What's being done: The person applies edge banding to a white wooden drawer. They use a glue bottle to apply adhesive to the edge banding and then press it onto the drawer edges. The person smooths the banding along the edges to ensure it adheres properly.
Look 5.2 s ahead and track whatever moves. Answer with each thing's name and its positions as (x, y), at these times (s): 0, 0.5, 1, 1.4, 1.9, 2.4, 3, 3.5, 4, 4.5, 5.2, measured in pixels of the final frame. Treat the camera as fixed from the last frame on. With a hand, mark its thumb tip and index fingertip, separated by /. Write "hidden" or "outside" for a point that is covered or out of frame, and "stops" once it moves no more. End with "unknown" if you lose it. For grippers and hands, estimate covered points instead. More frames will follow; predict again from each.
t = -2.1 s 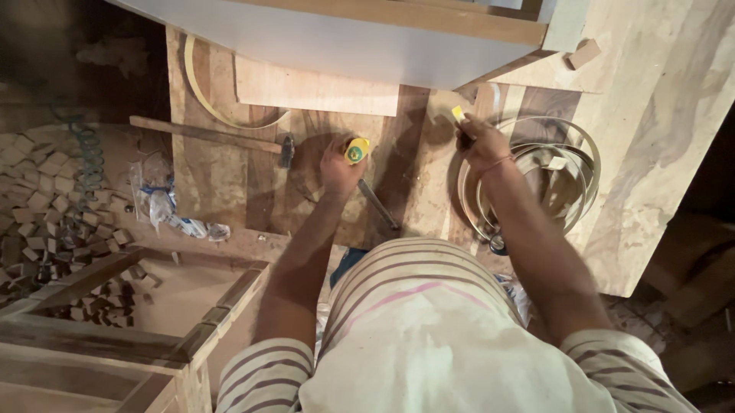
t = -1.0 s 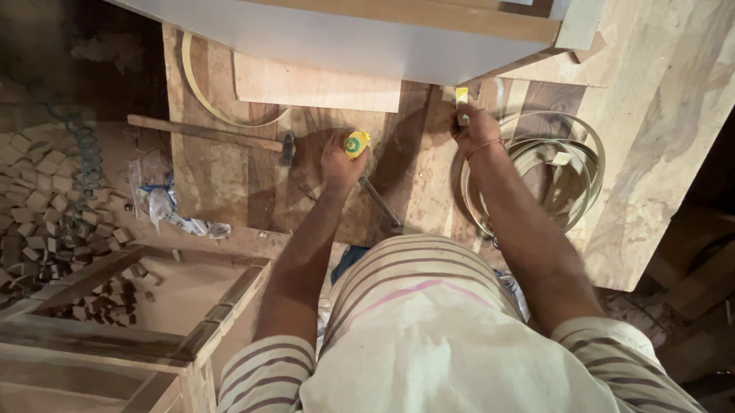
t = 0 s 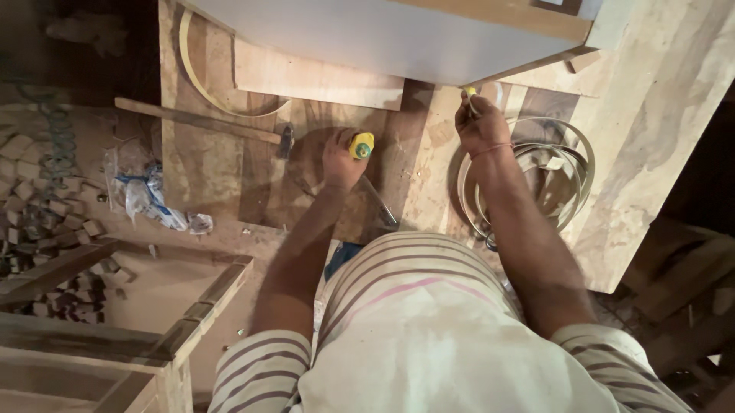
small flat glue spreader strip: (472, 101) (485, 97) (494, 93) (501, 146) (488, 110) (477, 102) (483, 98) (470, 95) (473, 96) (480, 98) (481, 84)
left hand: (367, 147)/(358, 130) (369, 148)/(359, 128) (368, 148)/(359, 129) (370, 145)/(358, 127) (373, 147)/(360, 130) (380, 150)/(362, 135) (380, 149)/(363, 135) stops
right hand: (477, 96)/(471, 94) (490, 88)/(484, 87) (500, 89)/(493, 88) (511, 140)/(505, 138) (485, 117)/(490, 102) (474, 104)/(475, 101) (482, 101)/(482, 102) (477, 100)/(474, 99) (478, 95)/(476, 96) (481, 103)/(483, 102) (484, 90)/(489, 93)

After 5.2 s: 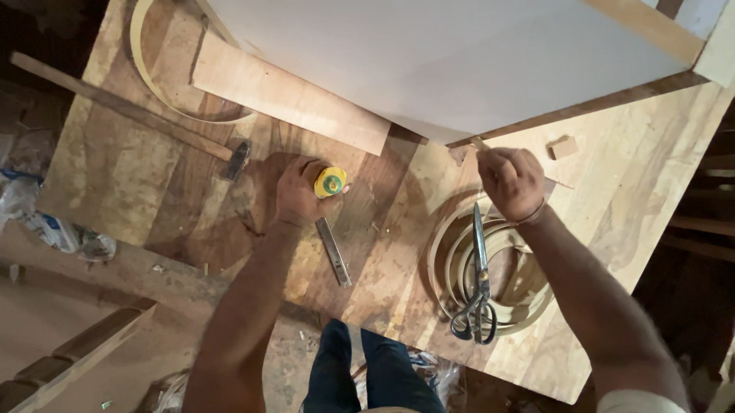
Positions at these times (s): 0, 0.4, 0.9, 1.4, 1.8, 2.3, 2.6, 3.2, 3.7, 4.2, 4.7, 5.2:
yellow glue bottle with green cap: (328, 182) (333, 182) (331, 180) (341, 177) (361, 236) (373, 246) stops
small flat glue spreader strip: (481, 147) (490, 155) (493, 146) (484, 236) (427, 234) (424, 232) (423, 235) (413, 236) stops
left hand: (345, 188)/(329, 169) (348, 188)/(331, 169) (348, 185)/(328, 162) (347, 188)/(343, 167) (360, 251)/(363, 224) (372, 258)/(359, 245) (370, 259)/(361, 246) (370, 262)/(362, 250) (367, 262)/(363, 252) (366, 258)/(365, 248) stops
right hand: (482, 155)/(490, 160) (490, 157)/(494, 162) (495, 149)/(501, 156) (482, 236)/(488, 229) (431, 237)/(434, 229) (427, 234)/(429, 225) (424, 236)/(423, 227) (413, 237)/(414, 228) (411, 238)/(411, 229) stops

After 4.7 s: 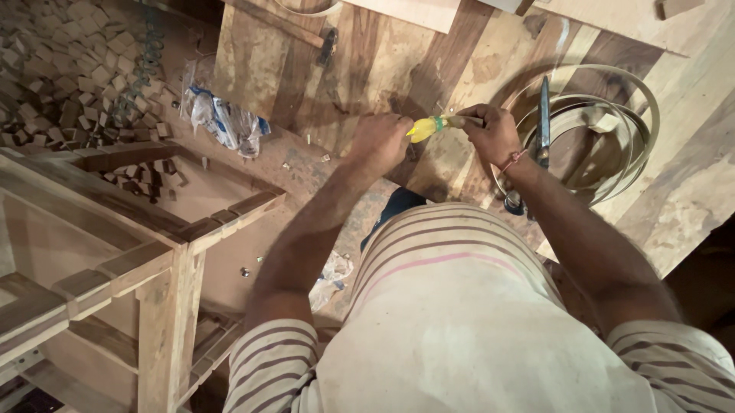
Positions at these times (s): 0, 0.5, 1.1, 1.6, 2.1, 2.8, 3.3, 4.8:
yellow glue bottle with green cap: (420, 130) (418, 130) (395, 115) (380, 75) (373, 77) stops
small flat glue spreader strip: (463, 122) (463, 123) (486, 106) (516, 72) (543, 54) (559, 26) (533, 36) (541, 25)
left hand: (410, 136)/(410, 129) (409, 136)/(408, 128) (402, 120)/(397, 98) (386, 79)/(373, 67) (377, 81)/(365, 64) stops
right hand: (456, 121)/(461, 116) (460, 123)/(460, 117) (496, 101)/(496, 105) (529, 72)/(525, 81) (552, 49)/(553, 43) (566, 24)/(553, 35) (542, 44)/(545, 24) (546, 30)/(552, 30)

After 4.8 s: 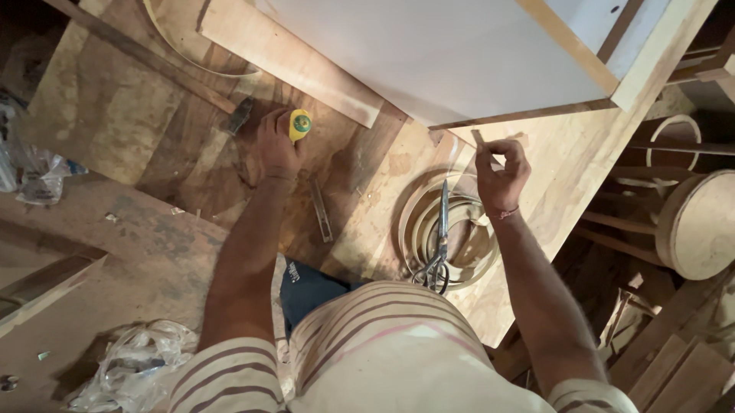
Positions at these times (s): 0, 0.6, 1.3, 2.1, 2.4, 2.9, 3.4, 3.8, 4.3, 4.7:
small flat glue spreader strip: (480, 142) (481, 145) (487, 129) (497, 130) (493, 122) (493, 127) (494, 133) (518, 132) (505, 127) (452, 165)
right hand: (482, 147)/(489, 149) (487, 148)/(494, 151) (491, 136)/(499, 139) (501, 136)/(508, 142) (499, 130)/(506, 133) (499, 138)/(507, 142) (500, 140)/(508, 143) (514, 136)/(522, 142) (511, 134)/(519, 139) (457, 170)/(458, 168)

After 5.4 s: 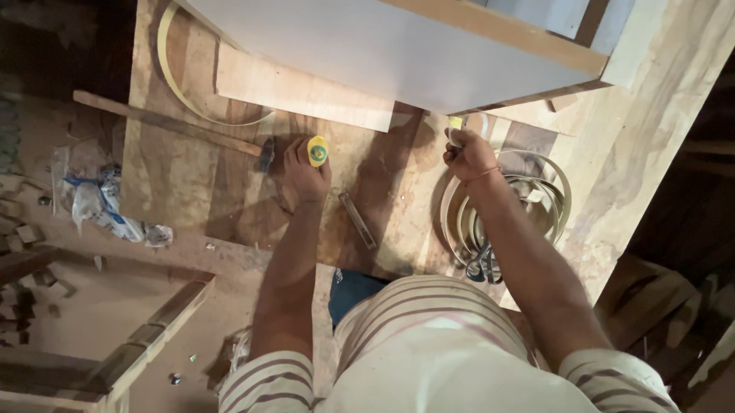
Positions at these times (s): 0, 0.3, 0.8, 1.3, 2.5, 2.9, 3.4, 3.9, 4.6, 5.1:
small flat glue spreader strip: (455, 130) (460, 129) (474, 127) (504, 121) (489, 120) (490, 114) (498, 126) (488, 123) (484, 115) (525, 109)
right hand: (455, 131)/(454, 131) (460, 129)/(459, 129) (475, 128)/(473, 125) (506, 120)/(503, 117) (492, 122)/(495, 121) (489, 113)/(500, 120) (505, 128)/(517, 133) (483, 117)/(495, 127) (480, 116)/(496, 119) (514, 102)/(529, 111)

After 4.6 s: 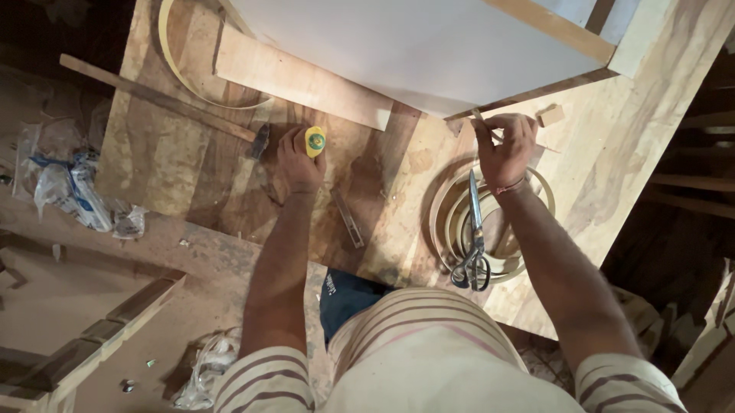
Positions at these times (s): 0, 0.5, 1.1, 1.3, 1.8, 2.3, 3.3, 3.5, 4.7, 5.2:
small flat glue spreader strip: (479, 118) (517, 116) (486, 112) (487, 112) (478, 127) (484, 134) (487, 120) (509, 131) (508, 118) (486, 113)
right hand: (475, 119)/(490, 122) (507, 108)/(521, 117) (481, 109)/(497, 116) (486, 110)/(503, 116) (476, 124)/(489, 132) (485, 130)/(496, 138) (493, 116)/(500, 124) (509, 128)/(517, 139) (507, 114)/(519, 125) (485, 114)/(499, 122)

